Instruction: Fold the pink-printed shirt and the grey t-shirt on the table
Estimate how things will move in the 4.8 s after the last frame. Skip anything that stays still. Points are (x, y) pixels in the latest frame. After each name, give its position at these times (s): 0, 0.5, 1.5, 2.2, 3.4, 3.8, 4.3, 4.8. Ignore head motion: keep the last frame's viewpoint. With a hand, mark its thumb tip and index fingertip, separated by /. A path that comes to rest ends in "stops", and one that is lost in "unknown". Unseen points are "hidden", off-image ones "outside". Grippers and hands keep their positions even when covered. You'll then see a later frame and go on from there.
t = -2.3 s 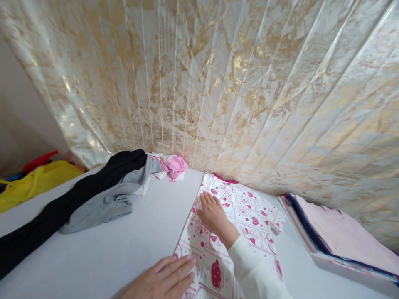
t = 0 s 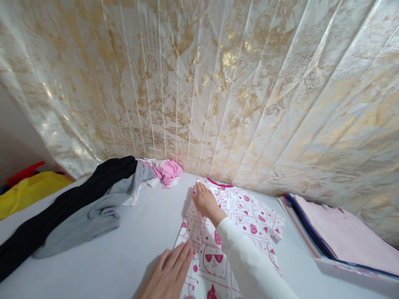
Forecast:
white shirt with pink print: (224, 253) (227, 243) (225, 243) (214, 242) (216, 262) (216, 264) stops
left hand: (190, 285)/(196, 250) (191, 213)/(194, 199) (215, 217)/(217, 204) (212, 217)/(216, 203) outside outside outside outside
right hand: (194, 194)/(196, 184) (200, 206)/(201, 193) (270, 219)/(275, 209) (220, 188)/(222, 184) (251, 294)/(243, 267) outside outside outside

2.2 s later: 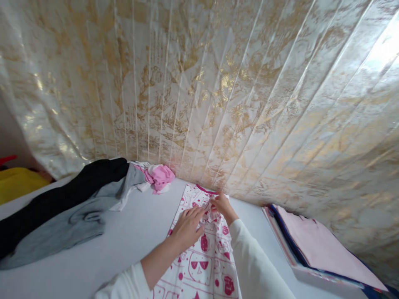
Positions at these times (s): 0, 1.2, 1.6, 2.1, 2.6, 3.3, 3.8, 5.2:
white shirt with pink print: (201, 251) (203, 271) (203, 272) (201, 273) (201, 274) (200, 270) (200, 271) (201, 273)
left hand: (201, 225)/(206, 212) outside outside outside outside outside outside outside
right hand: (210, 196)/(213, 192) outside/(228, 276) outside outside outside (231, 283)/(224, 259) (231, 274)/(225, 251) outside

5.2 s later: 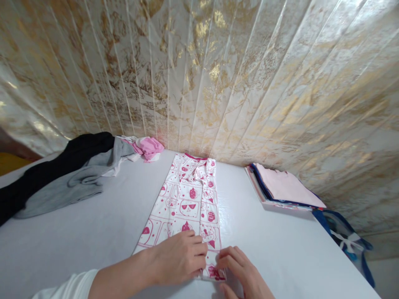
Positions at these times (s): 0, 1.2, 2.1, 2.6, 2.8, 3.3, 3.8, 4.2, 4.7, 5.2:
white shirt with pink print: (187, 209) (187, 211) (187, 208) (186, 207) (186, 204) (189, 202) (189, 205) (189, 206) (189, 203) (191, 197)
left hand: (203, 272)/(199, 269) (203, 280)/(204, 270) (206, 258)/(200, 258) unknown
right hand: (220, 283)/(217, 277) (226, 273)/(215, 267) (208, 178)/(206, 174) (200, 171)/(197, 169) (197, 170)/(193, 167) (211, 167)/(205, 163) (207, 168)/(205, 164) (202, 170)/(205, 163) (197, 170)/(201, 162) (207, 166)/(206, 161)

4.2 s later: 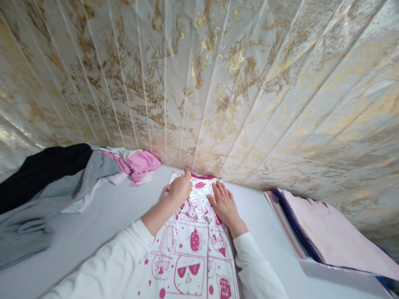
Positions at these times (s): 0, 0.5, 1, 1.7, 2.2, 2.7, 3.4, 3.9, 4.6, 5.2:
white shirt with pink print: (189, 256) (189, 254) (192, 245) (190, 254) (190, 252) (189, 256) (187, 283) (188, 294) (188, 292) (191, 246)
left hand: (193, 181)/(190, 178) (195, 201)/(203, 190) (217, 245)/(222, 220) (208, 264)/(216, 264) (213, 262)/(214, 267) outside outside outside outside/(198, 284) (187, 262)/(198, 259)
right hand: (209, 195)/(214, 184) (202, 198)/(207, 184) (216, 192)/(214, 182) (213, 194)/(212, 183) (204, 198)/(211, 184) (206, 196)/(211, 184) (203, 245)/(208, 217) outside/(211, 288) outside (224, 265)/(216, 257)

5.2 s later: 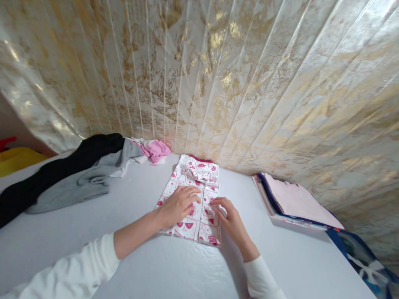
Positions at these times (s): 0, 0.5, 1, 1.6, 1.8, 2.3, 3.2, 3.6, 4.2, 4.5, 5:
left hand: (192, 205)/(199, 204) (213, 237)/(215, 240) (219, 244)/(217, 242) (219, 246)/(217, 246) (209, 245)/(213, 241) (204, 241)/(205, 243) (210, 238)/(212, 239) (214, 241)/(213, 242) (206, 240)/(206, 243) (203, 238)/(199, 244) (200, 287)/(212, 252)
right hand: (215, 207)/(211, 205) (218, 228)/(213, 229) (218, 225)/(215, 229) (216, 220)/(209, 216) (215, 220)/(209, 215) (215, 213)/(207, 204) (210, 203)/(208, 192) (210, 203)/(209, 192) (209, 203)/(209, 192) (205, 207)/(205, 194) (206, 224)/(205, 206)

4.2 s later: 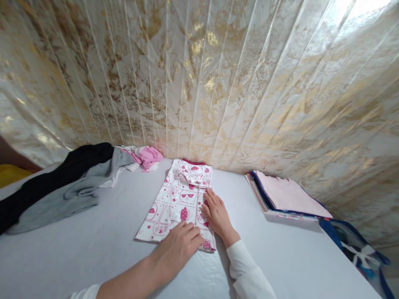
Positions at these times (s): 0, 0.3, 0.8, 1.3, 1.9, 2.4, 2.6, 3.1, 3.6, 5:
white shirt with pink print: (183, 201) (183, 202) (183, 208) (184, 221) (186, 221) (185, 217) stops
left hand: (200, 243)/(201, 246) (198, 241)/(194, 247) (195, 292)/(206, 255) (196, 281)/(213, 257) (192, 236)/(200, 218) (181, 190)/(185, 192) (185, 188)/(193, 185) (185, 188)/(190, 189) (189, 190)/(190, 190) (197, 192)/(196, 192)
right hand: (203, 205)/(203, 194) (200, 210)/(199, 196) (201, 227)/(199, 209) (205, 202)/(202, 192) (191, 192)/(190, 181) (195, 193)/(191, 183) (197, 190)/(193, 180) (200, 188)/(198, 182) (201, 188)/(199, 181) (204, 193)/(200, 187)

